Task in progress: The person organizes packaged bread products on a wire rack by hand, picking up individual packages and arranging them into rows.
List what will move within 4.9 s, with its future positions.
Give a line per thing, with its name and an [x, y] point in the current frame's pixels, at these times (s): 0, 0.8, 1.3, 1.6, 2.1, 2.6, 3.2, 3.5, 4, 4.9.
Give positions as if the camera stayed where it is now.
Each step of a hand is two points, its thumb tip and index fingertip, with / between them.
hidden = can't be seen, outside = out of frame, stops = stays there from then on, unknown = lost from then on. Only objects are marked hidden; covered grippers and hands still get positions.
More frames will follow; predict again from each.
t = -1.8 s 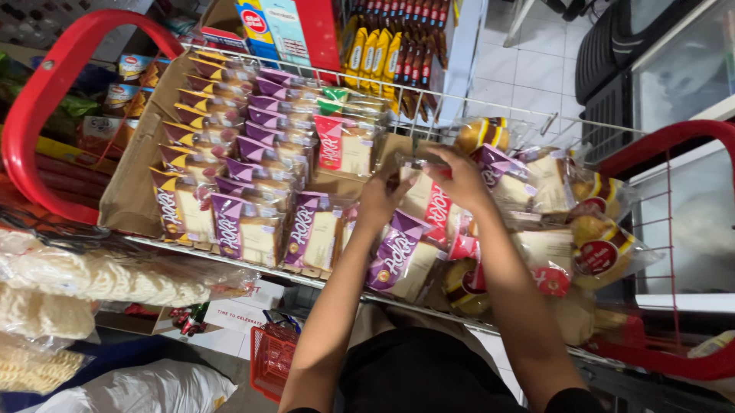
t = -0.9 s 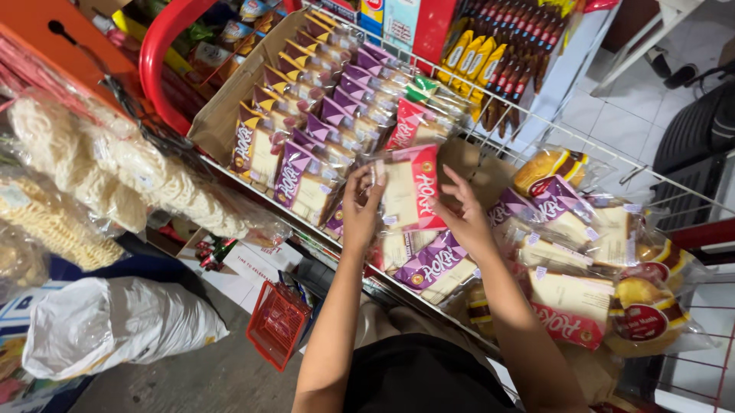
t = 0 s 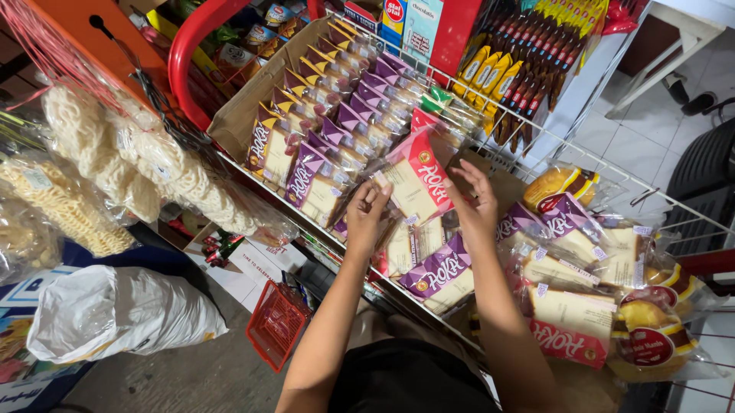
red Aoka bread packet: [416, 180] [421, 174] [426, 161] [422, 160] [435, 168] [427, 206] [424, 211] [422, 209] [420, 207] [424, 198]
left hand: [388, 188]/[389, 185] [381, 188]/[388, 179] [397, 195]/[403, 186] [392, 195]/[394, 185] [397, 197]/[399, 179] [389, 189]/[396, 181] [386, 186]/[396, 183] [379, 183]/[395, 180] [372, 181]/[387, 177] [384, 189]/[385, 186]
right hand: [447, 184]/[462, 162] [465, 181]/[468, 165] [471, 180]/[464, 179] [473, 181]/[460, 178] [487, 179]/[474, 182] [469, 181]/[465, 176] [462, 180]/[455, 177] [465, 180]/[457, 177] [464, 179]/[461, 178] [468, 186]/[462, 189]

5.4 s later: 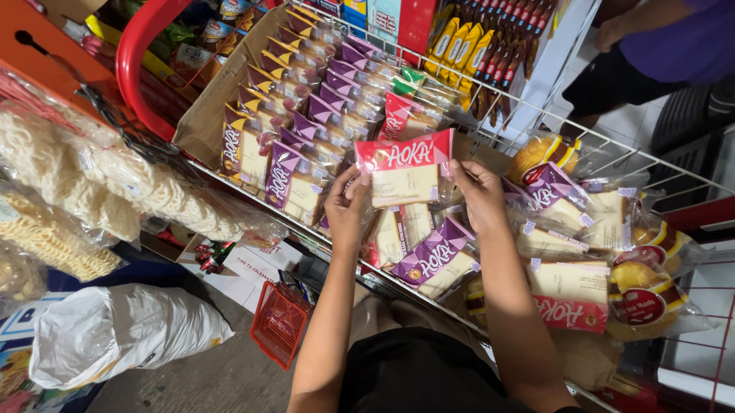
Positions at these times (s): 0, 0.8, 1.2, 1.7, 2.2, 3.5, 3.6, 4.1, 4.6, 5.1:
red Aoka bread packet: [404, 170] [404, 168] [406, 171] [409, 175] [427, 157] [408, 129] [410, 129] [408, 127] [396, 136] [396, 136]
red Aoka bread packet: [415, 223] [415, 223] [415, 223] [415, 223] [415, 223] [415, 223] [415, 223] [415, 223] [419, 207] [415, 198]
left hand: [364, 184]/[358, 170] [361, 179]/[366, 172] [359, 179]/[367, 181] [364, 182]/[368, 185] [362, 179]/[371, 180] [394, 98]/[389, 92] [395, 97]/[391, 92] [383, 96]/[388, 83] [388, 178]/[392, 161] [377, 177]/[378, 164]
right hand: [454, 166]/[450, 166] [445, 168]/[444, 167] [450, 165]/[450, 166] [455, 164]/[454, 166] [476, 151]/[476, 153] [441, 126]/[445, 119] [441, 126]/[445, 120] [445, 127]/[452, 122] [429, 179]/[447, 164] [445, 173]/[445, 173]

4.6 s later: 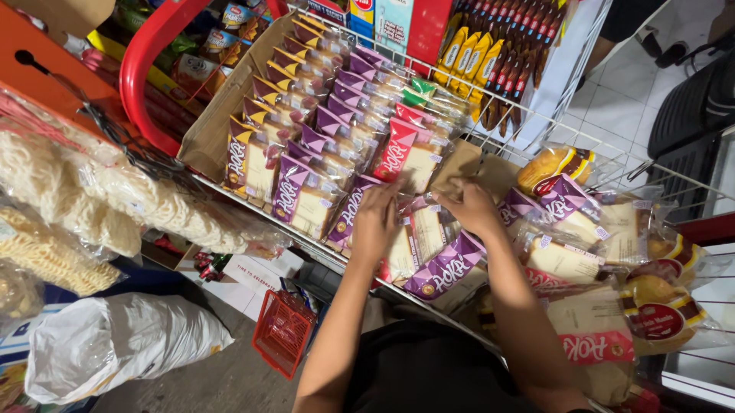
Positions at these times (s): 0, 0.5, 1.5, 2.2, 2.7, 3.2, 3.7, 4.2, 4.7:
red Aoka bread packet: [426, 229] [427, 220] [410, 189] [416, 202] [421, 198] [426, 203] [424, 206] [427, 206] [382, 199]
left hand: [395, 199]/[399, 181] [383, 198]/[384, 185] [380, 205]/[379, 187] [381, 208]/[381, 190] [373, 203]/[378, 201] [380, 207]/[384, 205] [377, 205]/[379, 203] [407, 221]/[388, 194] [366, 200]/[358, 196]
right hand: [434, 196]/[452, 180] [451, 192]/[452, 191] [467, 170]/[462, 163] [453, 177]/[448, 181] [464, 170]/[458, 168] [464, 173]/[459, 169] [461, 174]/[464, 175] [461, 177]/[463, 173] [433, 200]/[450, 153]

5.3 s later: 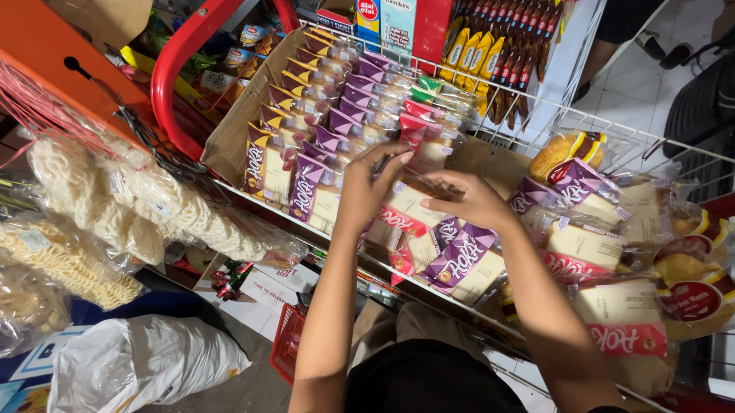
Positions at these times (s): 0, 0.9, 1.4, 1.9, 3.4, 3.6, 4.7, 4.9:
red Aoka bread packet: [407, 209] [396, 209] [391, 213] [382, 210] [407, 174] [412, 177] [447, 145] [449, 144]
left hand: [406, 158]/[405, 147] [365, 176]/[367, 173] [357, 178]/[360, 174] [345, 176]/[349, 173] [403, 189]/[390, 167] [403, 194]/[392, 169] [419, 198]/[417, 184] [410, 203]/[413, 191]
right hand: [425, 207]/[420, 182] [442, 192]/[434, 181] [438, 198]/[432, 190] [436, 195]/[432, 190] [433, 190]/[432, 168] [444, 176]/[450, 145] [472, 159]/[484, 146] [474, 161]/[487, 147]

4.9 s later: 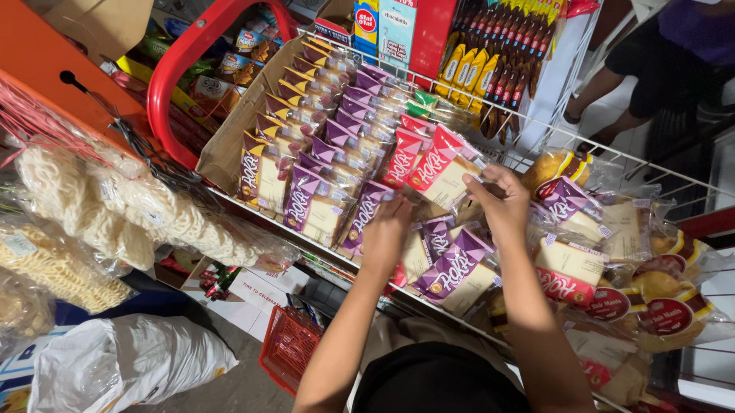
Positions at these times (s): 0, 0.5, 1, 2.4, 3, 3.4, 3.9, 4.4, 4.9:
red Aoka bread packet: [446, 170] [409, 182] [409, 180] [414, 170] stops
red Aoka bread packet: [412, 256] [412, 256] [412, 256] [536, 164] [542, 166] [499, 173] [447, 196] [427, 204] [430, 221]
purple Aoka bread packet: [367, 219] [365, 214] [374, 210] [473, 217] [478, 210] [472, 214] stops
left hand: [403, 217]/[406, 206] [384, 227]/[381, 217] [397, 226]/[394, 214] [481, 252]/[498, 236] [495, 250]/[494, 219] [439, 201]/[447, 189] [398, 202]/[407, 191] [375, 206]/[385, 210] [380, 208]/[391, 210]
right hand: [468, 179]/[482, 166] [426, 183]/[437, 170] [423, 186]/[445, 167] [571, 182]/[580, 188] [584, 188]/[589, 194] [547, 189]/[551, 191] [504, 199]/[489, 192] [478, 212]/[473, 209] [463, 193]/[459, 194]

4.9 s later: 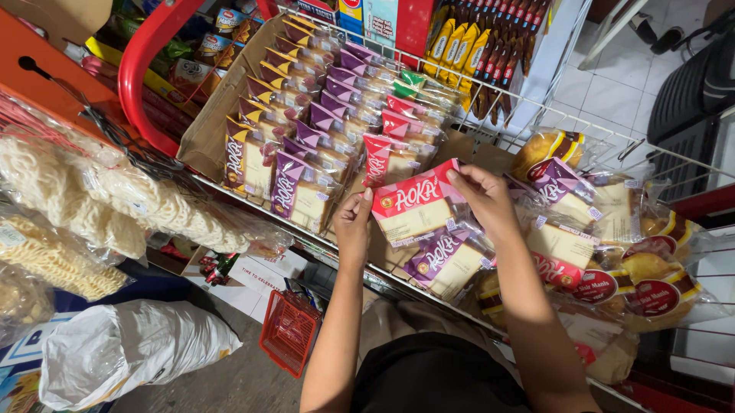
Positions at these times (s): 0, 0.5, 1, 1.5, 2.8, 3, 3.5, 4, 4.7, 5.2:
red Aoka bread packet: [418, 205] [417, 205] [434, 198] [419, 186] [420, 168] [409, 158] [380, 177] [385, 169] [385, 166] [401, 174]
purple Aoka bread packet: [448, 195] [448, 195] [448, 195] [448, 195] [448, 195] [448, 195] [448, 195] [448, 195] [448, 195] [476, 190]
left hand: [367, 194]/[378, 196] [362, 190]/[373, 184] [389, 198]/[389, 192] [379, 197]/[379, 195] [368, 193]/[364, 182] [365, 194]/[360, 180] [411, 209]/[392, 164] [410, 201]/[400, 157] [414, 193]/[397, 154] [468, 220]/[466, 203]
right hand: [451, 176]/[447, 177] [458, 179]/[455, 178] [478, 178]/[474, 175] [467, 185]/[465, 177] [456, 155]/[455, 150] [437, 146]/[437, 139] [396, 160]/[397, 151] [423, 147]/[425, 144] [457, 145]/[458, 138] [566, 197]/[566, 188]

